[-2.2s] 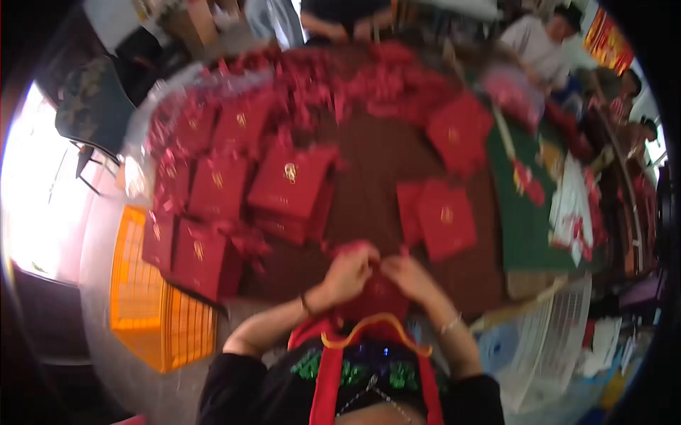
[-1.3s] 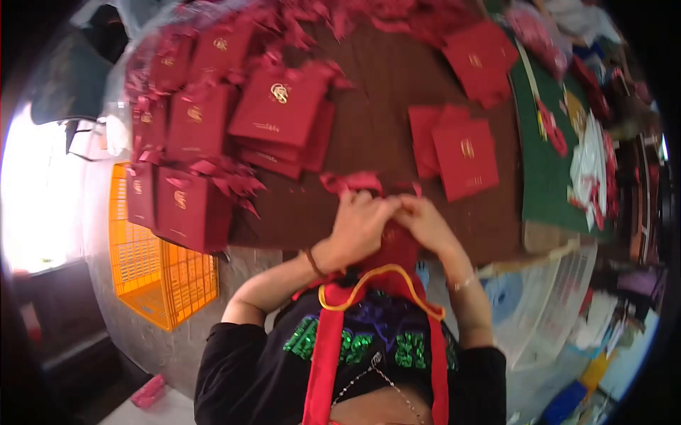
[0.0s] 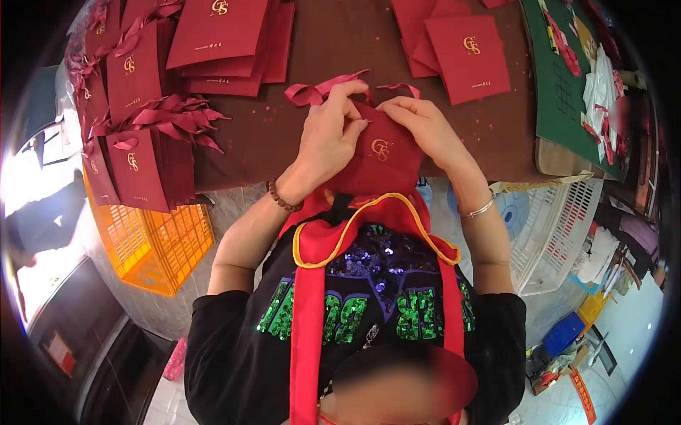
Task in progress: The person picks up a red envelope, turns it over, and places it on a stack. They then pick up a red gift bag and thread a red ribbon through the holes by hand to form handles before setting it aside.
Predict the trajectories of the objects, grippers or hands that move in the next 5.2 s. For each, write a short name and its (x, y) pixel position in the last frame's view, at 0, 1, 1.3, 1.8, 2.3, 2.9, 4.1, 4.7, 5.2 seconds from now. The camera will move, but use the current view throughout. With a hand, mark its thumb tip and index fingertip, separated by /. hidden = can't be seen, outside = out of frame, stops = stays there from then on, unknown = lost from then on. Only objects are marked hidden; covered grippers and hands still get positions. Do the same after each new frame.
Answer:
red satin ribbon: (319, 92) (326, 89) (326, 90) (329, 90) (328, 92) (328, 94) (328, 91) (332, 89) (331, 80)
left hand: (360, 122)/(360, 88) (362, 127)/(364, 117) (370, 131)/(374, 129) (357, 124)/(359, 120) (368, 132)/(371, 126) (356, 132)/(353, 122) (358, 124)/(357, 116) (367, 124)/(375, 120) (366, 116)/(366, 108)
right hand: (389, 109)/(377, 110) (390, 125)/(381, 122) (390, 123)/(381, 118) (392, 125)/(381, 119) (390, 129)/(379, 124) (389, 131)/(381, 126) (388, 132)/(374, 123) (387, 130)/(376, 116) (382, 140)/(385, 129)

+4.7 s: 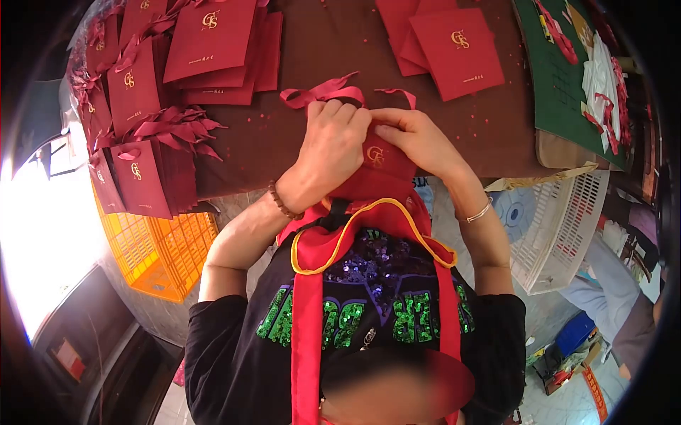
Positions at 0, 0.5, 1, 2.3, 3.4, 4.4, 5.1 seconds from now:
red gift bag with gold logo: (372, 165) (367, 168) (355, 170) (366, 160) (371, 160) (375, 165) (380, 166)
red satin ribbon: (319, 93) (317, 85) (347, 96) (328, 102) (320, 126) (372, 102) (332, 116)
left hand: (356, 125)/(363, 122) (353, 118)/(353, 110) (342, 142)/(339, 151) (301, 92)/(314, 75) (324, 68)/(320, 60) (373, 121)/(372, 113) (384, 140)/(383, 138)
right hand: (378, 130)/(366, 117) (371, 140)/(374, 129) (349, 158)/(363, 146) (383, 140)/(388, 116) (389, 143)/(395, 120) (407, 148)/(407, 142) (404, 143)/(401, 135)

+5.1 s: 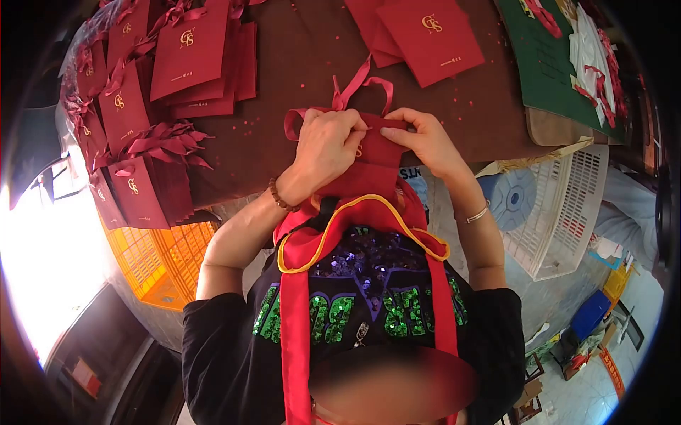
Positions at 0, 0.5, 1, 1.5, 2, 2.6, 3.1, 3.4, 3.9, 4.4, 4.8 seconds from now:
red gift bag with gold logo: (362, 159) (364, 162) (370, 164) (366, 167) (367, 168) (367, 171) (364, 170) (356, 170) (344, 166) (343, 157) (352, 158)
red satin ribbon: (309, 115) (304, 115) (308, 115) (310, 118) (311, 121) (312, 124) (303, 123) (363, 141) (351, 140) (318, 131) (323, 135)
left hand: (362, 132)/(360, 131) (366, 131)/(366, 129) (372, 134)/(382, 126) (369, 138)/(371, 119) (372, 133)/(375, 122) (373, 139)/(376, 124) (373, 139)/(363, 132) (364, 131)/(353, 124) (365, 103)/(364, 110) (332, 88)/(327, 90) (337, 100)/(342, 91)
right hand: (384, 134)/(381, 127) (386, 132)/(378, 126) (390, 137)/(392, 129) (386, 140)/(388, 129) (388, 142)/(391, 132) (389, 144)/(393, 136) (386, 151)/(386, 137) (382, 151)/(381, 138) (375, 153)/(380, 139) (378, 145)/(381, 133) (382, 144)/(383, 129)

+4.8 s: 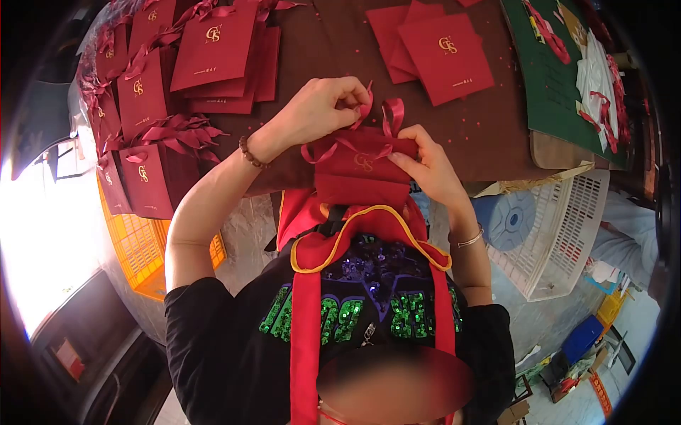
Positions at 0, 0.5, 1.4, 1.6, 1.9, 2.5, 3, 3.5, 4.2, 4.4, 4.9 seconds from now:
red gift bag with gold logo: (363, 168) (361, 170) (357, 169) (359, 164) (375, 143) (371, 145) (202, 50) (220, 47) (228, 53) stops
red satin ribbon: (338, 143) (338, 150) (335, 93) (335, 88) (403, 76) (398, 102) outside (236, 10) (232, 16) stops
left hand: (354, 111)/(360, 103) (385, 125)/(374, 128) (371, 50)/(360, 61) (366, 40)/(358, 49) (334, 79)/(332, 57) (344, 110)/(351, 115) (200, 32)/outside (270, 31)/(248, 9) (369, 155)/(385, 128) (352, 157)/(372, 135) (361, 147)/(379, 125)
right hand: (393, 157)/(395, 143) (387, 159)/(389, 145) (374, 168)/(388, 121) (377, 162)/(392, 112) (398, 138)/(425, 101) (409, 117)/(420, 98) (406, 156)/(397, 131) (426, 210)/(423, 207) (404, 166)/(401, 158) (406, 182)/(403, 175) (453, 197)/(448, 187)

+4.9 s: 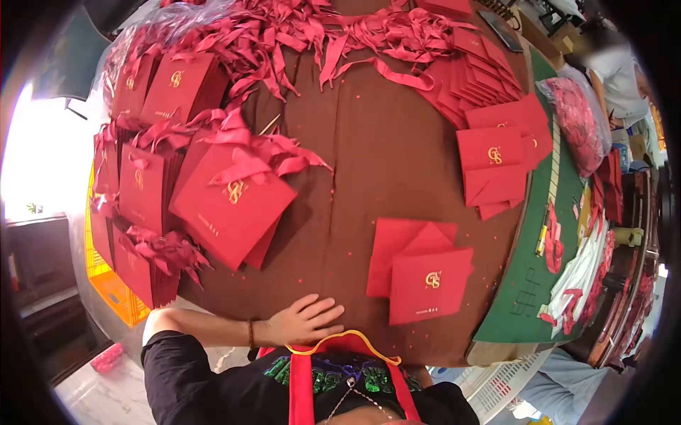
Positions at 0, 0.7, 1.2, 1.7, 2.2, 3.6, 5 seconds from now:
red gift bag with gold logo: (430, 286) (430, 286) (427, 289) (423, 291) (416, 290) (415, 286) (367, 347)
bunch of red ribbons: (392, 38) (392, 38) (414, 42) (352, 70) (341, 80) (367, 122) (367, 122)
left hand: (319, 332)/(340, 323) (363, 149)/(378, 117) (418, 60)/(428, 24) (327, 112)/(338, 83) (285, 52)/(288, 43) (387, 263)/(395, 230) (373, 241)/(375, 227)
right hand: (392, 347)/(391, 337) (395, 377)/(390, 366) (465, 295)/(468, 286) (458, 296)/(460, 287) (443, 301)/(457, 286) (432, 295)/(457, 280) (377, 333)/(388, 320)

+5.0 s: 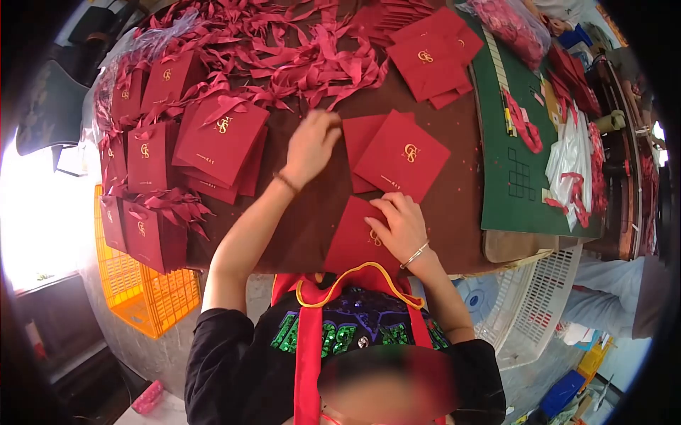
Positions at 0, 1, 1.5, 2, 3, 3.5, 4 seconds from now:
red gift bag with gold logo: (367, 240) (376, 245) (368, 246) (363, 247) (361, 254) (341, 263) (341, 261)
red satin ribbon: (332, 104) (321, 164) (319, 173) (320, 171) (328, 166) (325, 164) (325, 170)
left hand: (337, 132)/(335, 121) (304, 155)/(299, 154) (345, 225)/(345, 219) (351, 221)/(350, 220) (351, 233)/(346, 219) (334, 238)/(341, 240) (355, 206)/(351, 207)
right hand: (371, 220)/(376, 202) (390, 214)/(384, 206) (377, 217)/(367, 211) (369, 223)/(361, 215) (364, 230)/(358, 221) (337, 248)/(341, 239) (341, 236)/(344, 227)

